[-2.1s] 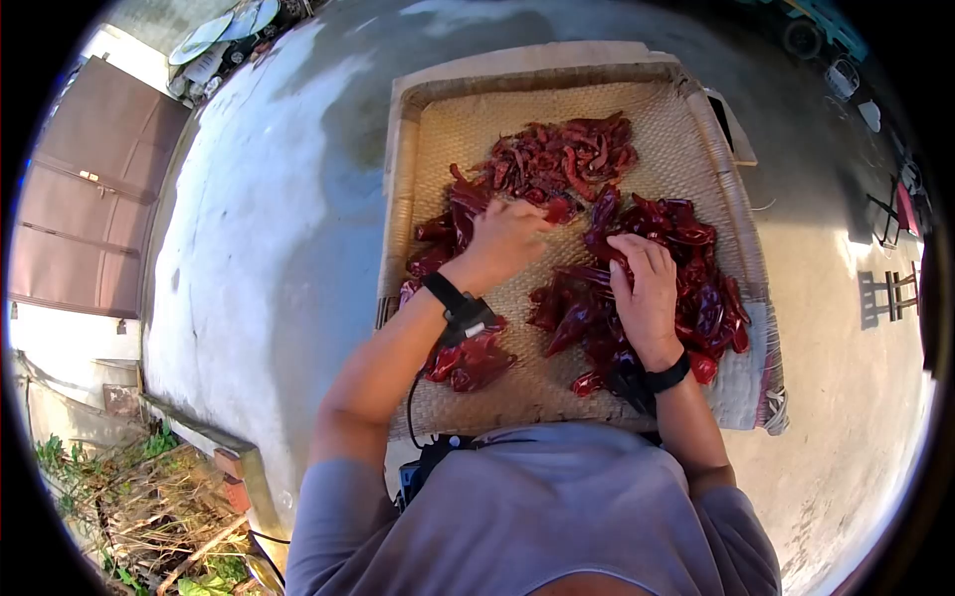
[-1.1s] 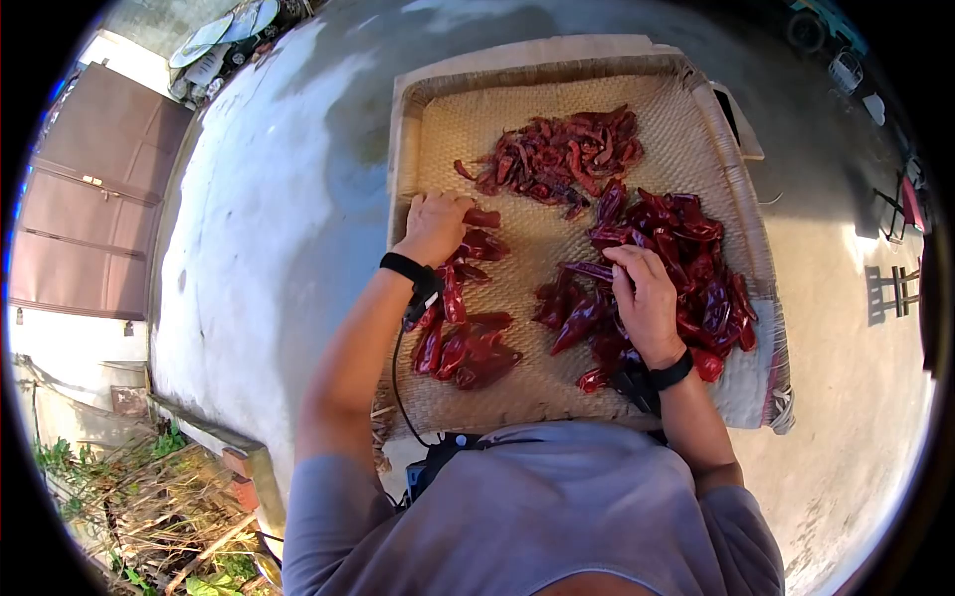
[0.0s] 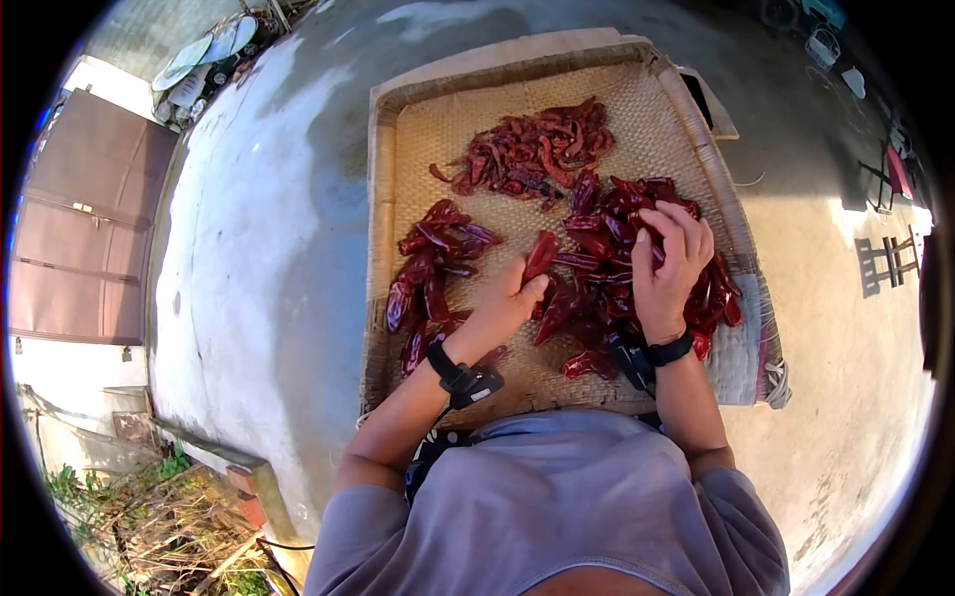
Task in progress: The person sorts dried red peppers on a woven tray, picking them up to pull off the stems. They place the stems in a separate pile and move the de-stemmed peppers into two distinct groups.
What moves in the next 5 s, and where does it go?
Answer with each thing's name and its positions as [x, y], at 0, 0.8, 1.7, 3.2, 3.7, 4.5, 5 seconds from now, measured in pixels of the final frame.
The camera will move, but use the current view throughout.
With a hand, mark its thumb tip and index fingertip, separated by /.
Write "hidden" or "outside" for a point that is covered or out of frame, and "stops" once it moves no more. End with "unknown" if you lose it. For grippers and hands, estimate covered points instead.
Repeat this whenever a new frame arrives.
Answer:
long dark red pepper: hidden hidden [537, 260] [426, 252] stops
left hand: [543, 283]/[543, 268] [459, 237]/[453, 205] [511, 258]/[506, 242] [551, 292]/[553, 261] [554, 291]/[557, 253] [508, 264]/[500, 238] [532, 281]/[524, 282]
right hand: [640, 234]/[644, 212] [667, 225]/[671, 204] [567, 279]/[565, 248] [653, 236]/[656, 211] [653, 237]/[653, 217] [592, 263]/[593, 236] [576, 263]/[576, 240]

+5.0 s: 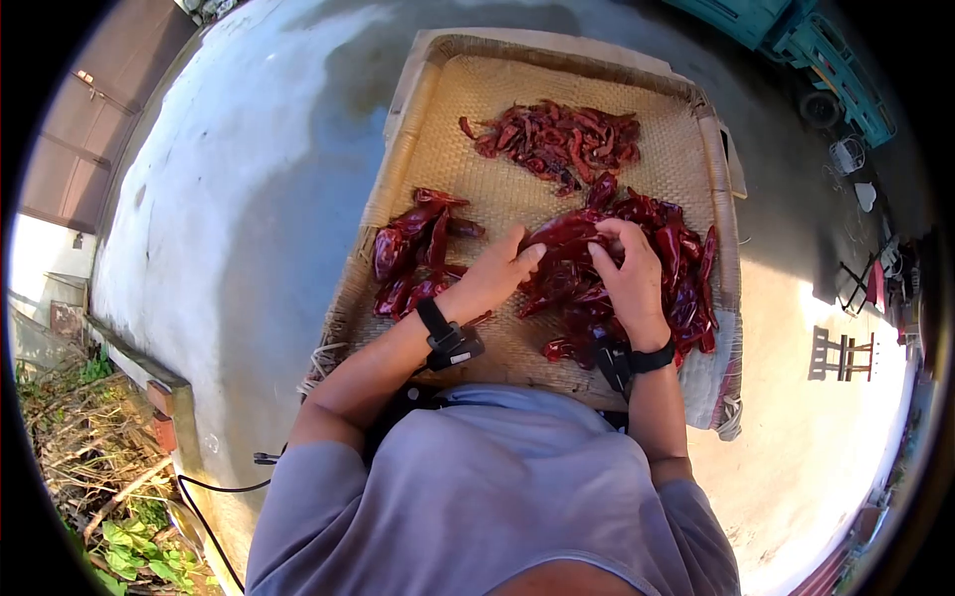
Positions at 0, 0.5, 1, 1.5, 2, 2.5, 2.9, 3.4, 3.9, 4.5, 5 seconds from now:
handful of dried red peppers: hidden hidden hidden hidden [515, 263] [514, 262] [518, 260] [520, 260] [482, 238] [491, 253] [495, 263]
left hand: [544, 253]/[532, 252] [524, 256]/[521, 241] [463, 233]/[465, 202] [448, 232]/[457, 206] [507, 285]/[515, 246] [505, 279]/[510, 226] [503, 282]/[516, 221] [504, 288]/[520, 225] [499, 247]/[496, 206] [475, 213]/[483, 188] [492, 238]/[506, 215]
right hand: [594, 249]/[601, 227] [579, 255]/[579, 224] [577, 269]/[583, 236] [570, 272]/[566, 248] [528, 281]/[525, 264] [647, 251]/[653, 235] [530, 280]/[530, 258] [543, 267]/[541, 255] [700, 246]/[711, 233] [517, 284]/[529, 239] [698, 266]/[703, 240]

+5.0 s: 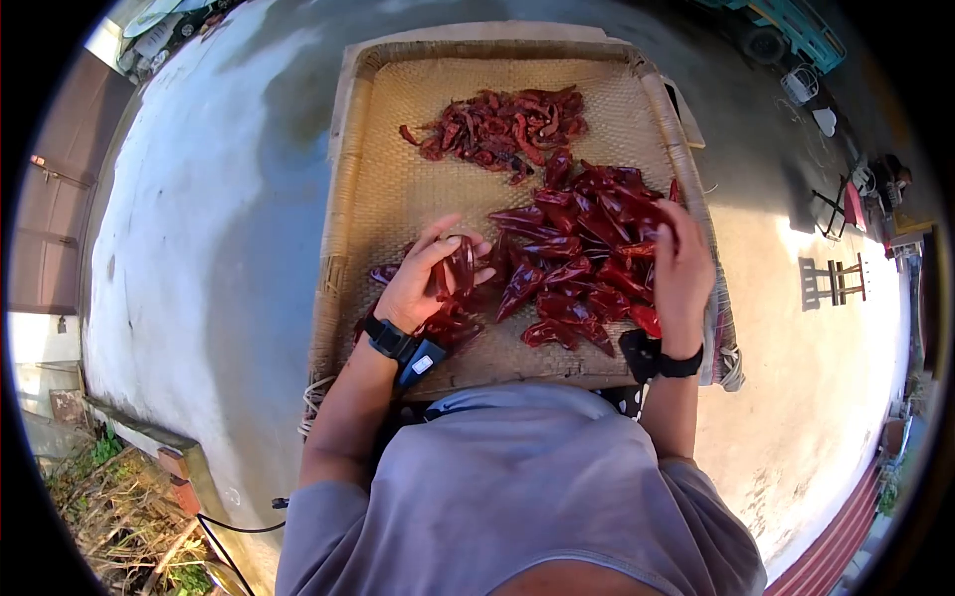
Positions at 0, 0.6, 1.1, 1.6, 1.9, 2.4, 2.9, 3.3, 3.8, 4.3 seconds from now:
handful of dried red peppers: [455, 268] [437, 292] [436, 287] [440, 277] [469, 280] [446, 269] [446, 269] hidden hidden hidden
left hand: [451, 242]/[461, 215] [458, 275]/[477, 219] [459, 259]/[479, 217] [444, 253]/[451, 228] [463, 252]/[459, 245] [404, 237]/[398, 215] [428, 290]/[429, 251] [477, 274]/[465, 256] [489, 276]/[480, 260] [511, 290]/[512, 277]
right hand: [664, 227]/[665, 200] [492, 282]/[473, 247] [533, 265]/[524, 240] [624, 242]/[621, 218] [490, 300]/[481, 262] [659, 227]/[651, 204] [670, 229]/[676, 209] [532, 286]/[530, 254] [603, 286]/[602, 264] [560, 290]/[555, 270]

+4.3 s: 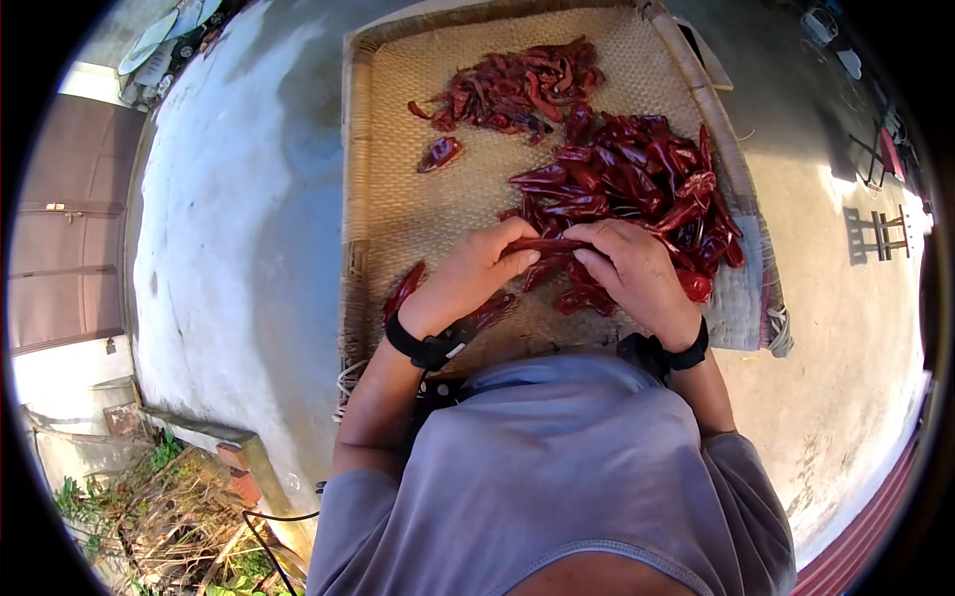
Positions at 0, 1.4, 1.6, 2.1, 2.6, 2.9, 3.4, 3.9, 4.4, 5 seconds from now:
broad bright red pepper: hidden hidden hidden hidden hidden [457, 278] [445, 251] [504, 247] [526, 227] hidden
left hand: [532, 258]/[533, 244] [535, 243]/[527, 233] [536, 250]/[536, 236] [444, 335]/[445, 264] [488, 300]/[490, 251] [453, 282]/[463, 234] [443, 246]/[437, 204] [498, 242]/[499, 201] [519, 229]/[530, 198] [587, 241]/[593, 209]
right hand: [584, 254]/[576, 233] [583, 237]/[577, 202] [584, 253]/[575, 228] [734, 213]/[748, 188] [608, 259]/[603, 237] [557, 292]/[558, 273] [542, 268]/[539, 259] [701, 206]/[712, 180] [589, 253]/[613, 174] [681, 208]/[689, 174]

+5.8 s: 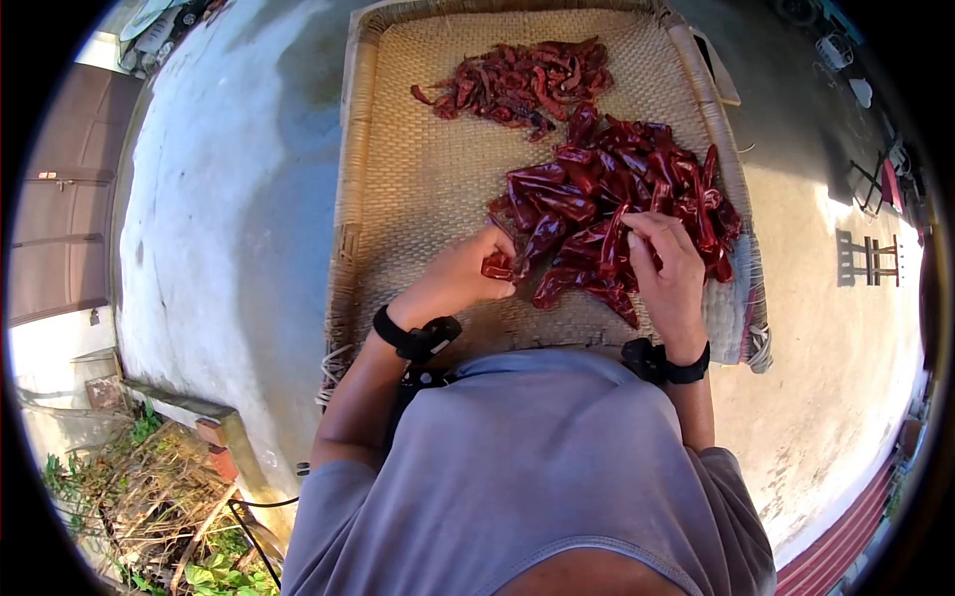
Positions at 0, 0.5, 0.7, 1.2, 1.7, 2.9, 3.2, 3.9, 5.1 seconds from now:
glossy purple-red pointed pepper: [542, 240] [542, 240] [542, 240] [542, 240] [542, 240] [542, 240] [542, 240] [536, 239] [419, 235]
small curved red pepper: [498, 267] [502, 267] [449, 219] [429, 211] stops
left hand: [508, 288]/[505, 257] [521, 289]/[517, 254] [473, 235]/[460, 210] [430, 230]/[412, 198] [490, 242]/[507, 222] [500, 221]/[508, 200] [407, 211]/[415, 189] [522, 256]/[525, 230] [542, 289]/[543, 270]
right hand: [633, 240]/[626, 217] [551, 286]/[547, 275] [564, 264]/[558, 253] [577, 265]/[572, 252] [584, 261]/[579, 250] [592, 262]/[586, 249] [595, 260]/[590, 248] [601, 256]/[597, 237] [611, 251]/[604, 231]

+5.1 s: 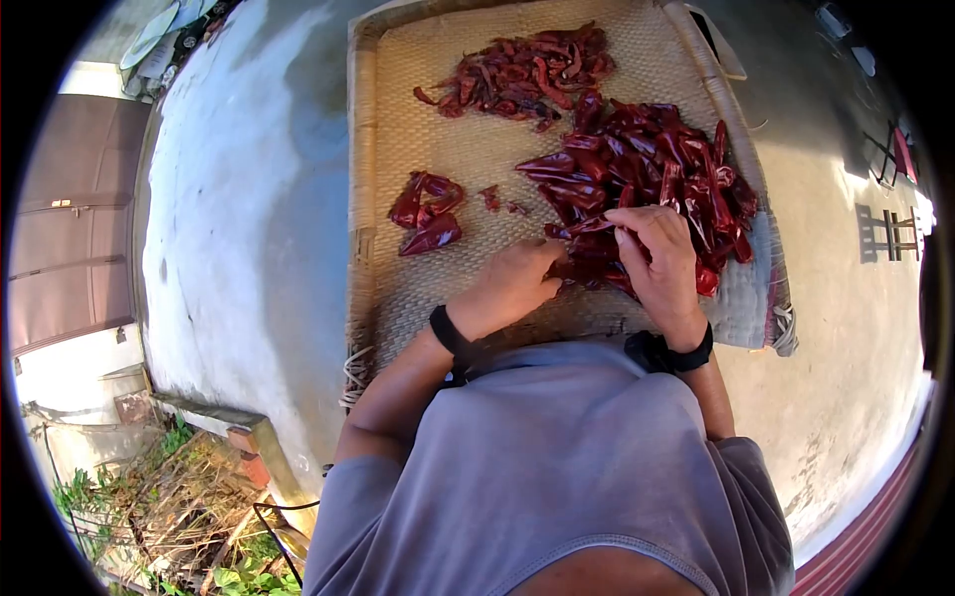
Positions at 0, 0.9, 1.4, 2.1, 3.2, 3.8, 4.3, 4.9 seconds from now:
short wrinkled red pepper: [567, 270] [410, 270] stops
left hand: [557, 280]/[558, 260] [543, 273]/[541, 240] [413, 229]/[398, 225] [505, 257]/[505, 230] [454, 238]/[457, 215] [513, 219]/[523, 196] [421, 174]/[408, 161] [541, 180]/[547, 152]
right hand: [622, 236]/[613, 216] [591, 271]/[586, 250] [609, 225]/[605, 201] [590, 205]/[597, 188] [549, 228]/[549, 207] [543, 243]/[539, 230] stops

